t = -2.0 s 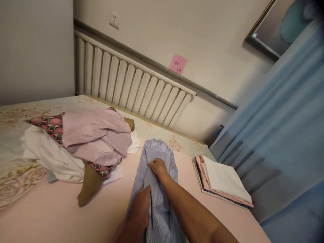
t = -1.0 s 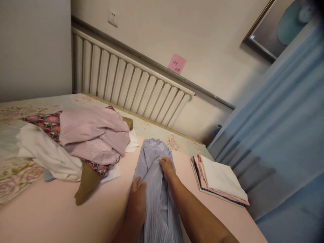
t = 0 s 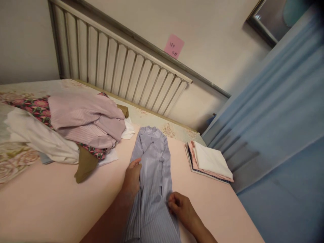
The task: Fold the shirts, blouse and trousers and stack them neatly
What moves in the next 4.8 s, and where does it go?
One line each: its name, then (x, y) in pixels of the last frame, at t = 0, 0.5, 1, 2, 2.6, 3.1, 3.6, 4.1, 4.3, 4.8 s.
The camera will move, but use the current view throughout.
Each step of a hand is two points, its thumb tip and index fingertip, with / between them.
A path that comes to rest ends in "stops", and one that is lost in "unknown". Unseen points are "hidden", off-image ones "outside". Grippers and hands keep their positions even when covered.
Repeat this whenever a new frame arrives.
light blue striped shirt: (153, 182) (153, 183) (152, 179) (152, 175) (152, 174) (151, 174) stops
left hand: (143, 164)/(142, 158) (144, 166)/(143, 159) (147, 165)/(148, 157) (155, 167)/(155, 170) (153, 167)/(153, 170) (155, 176)/(161, 174) (163, 181)/(162, 181) (145, 176)/(154, 170) (138, 173)/(147, 169) (131, 164)/(137, 162)
right hand: (171, 203)/(171, 203) (167, 226)/(173, 227) (175, 208)/(172, 215) (175, 197)/(172, 197) (169, 209)/(165, 200) (160, 212)/(159, 204) (154, 220)/(154, 210) (155, 226)/(152, 198) (157, 229)/(150, 197) (159, 227)/(156, 219)

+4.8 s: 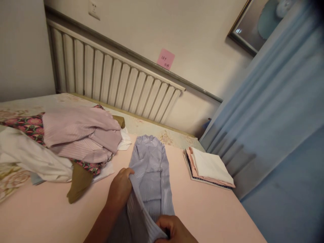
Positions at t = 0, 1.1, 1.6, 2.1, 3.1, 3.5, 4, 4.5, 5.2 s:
light blue striped shirt: (148, 190) (150, 189) (149, 189) (148, 188) (148, 180) (148, 182) (148, 185) stops
left hand: (128, 177)/(134, 174) (148, 174)/(150, 176) (157, 196)/(164, 193) (153, 187)/(157, 183) (142, 179)/(141, 172) (141, 179)/(141, 174) (137, 177)/(141, 176) (138, 178)/(142, 176) (141, 182)/(145, 180)

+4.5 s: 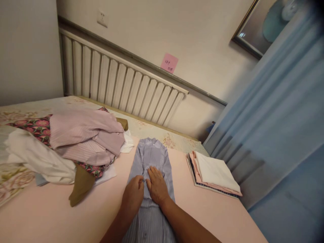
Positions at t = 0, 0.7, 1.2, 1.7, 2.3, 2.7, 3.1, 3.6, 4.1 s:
left hand: (140, 182)/(144, 180) (143, 186)/(147, 185) stops

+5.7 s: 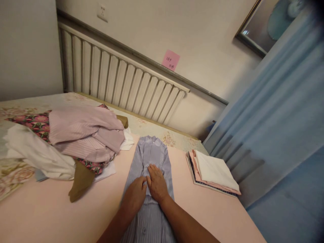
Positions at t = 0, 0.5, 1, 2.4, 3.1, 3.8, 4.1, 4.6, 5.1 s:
left hand: (144, 184)/(148, 184) (144, 185)/(147, 184) (144, 185)/(148, 184) (144, 185)/(147, 183) (144, 185)/(147, 183) (136, 180)/(136, 173) (134, 183)/(134, 176) (132, 184)/(131, 175) (130, 214)/(128, 196)
right hand: (149, 177)/(148, 167) (149, 177)/(148, 167) (149, 177)/(148, 167) (149, 177)/(148, 167) (149, 177)/(148, 167) (180, 203)/(179, 190) (186, 213)/(182, 200) stops

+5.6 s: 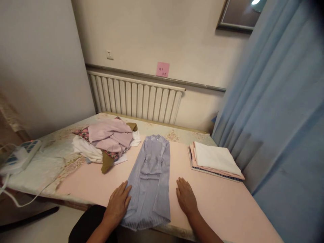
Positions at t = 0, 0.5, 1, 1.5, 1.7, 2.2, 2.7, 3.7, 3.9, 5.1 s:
left hand: (129, 195)/(131, 186) (120, 192)/(122, 193) (122, 190)/(122, 197) (120, 222)/(120, 198) (119, 219)/(118, 197) (114, 211)/(118, 202) (117, 218)/(121, 209) (112, 212)/(126, 197) (114, 213)/(126, 201) (142, 158)/(144, 166)
right hand: (178, 189)/(176, 181) (179, 189)/(177, 181) (177, 193)/(175, 186) (176, 194)/(175, 186) (176, 194)/(174, 187) (177, 193)/(174, 186) (177, 197)/(173, 190) (171, 208)/(164, 205) (172, 209)/(165, 206) unknown

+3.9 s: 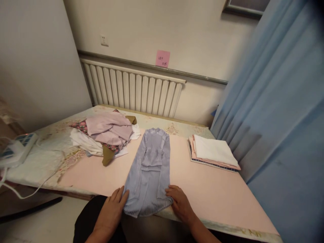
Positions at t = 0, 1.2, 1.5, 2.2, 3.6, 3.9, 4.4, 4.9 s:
light blue striped shirt: (151, 169) (156, 162) stops
left hand: (117, 202)/(128, 192) (143, 150)/(145, 158) (139, 156)/(142, 164) (158, 173)/(160, 165) (157, 173)/(159, 165) (157, 174)/(159, 165) (149, 168)/(148, 160) (147, 162)/(145, 155)

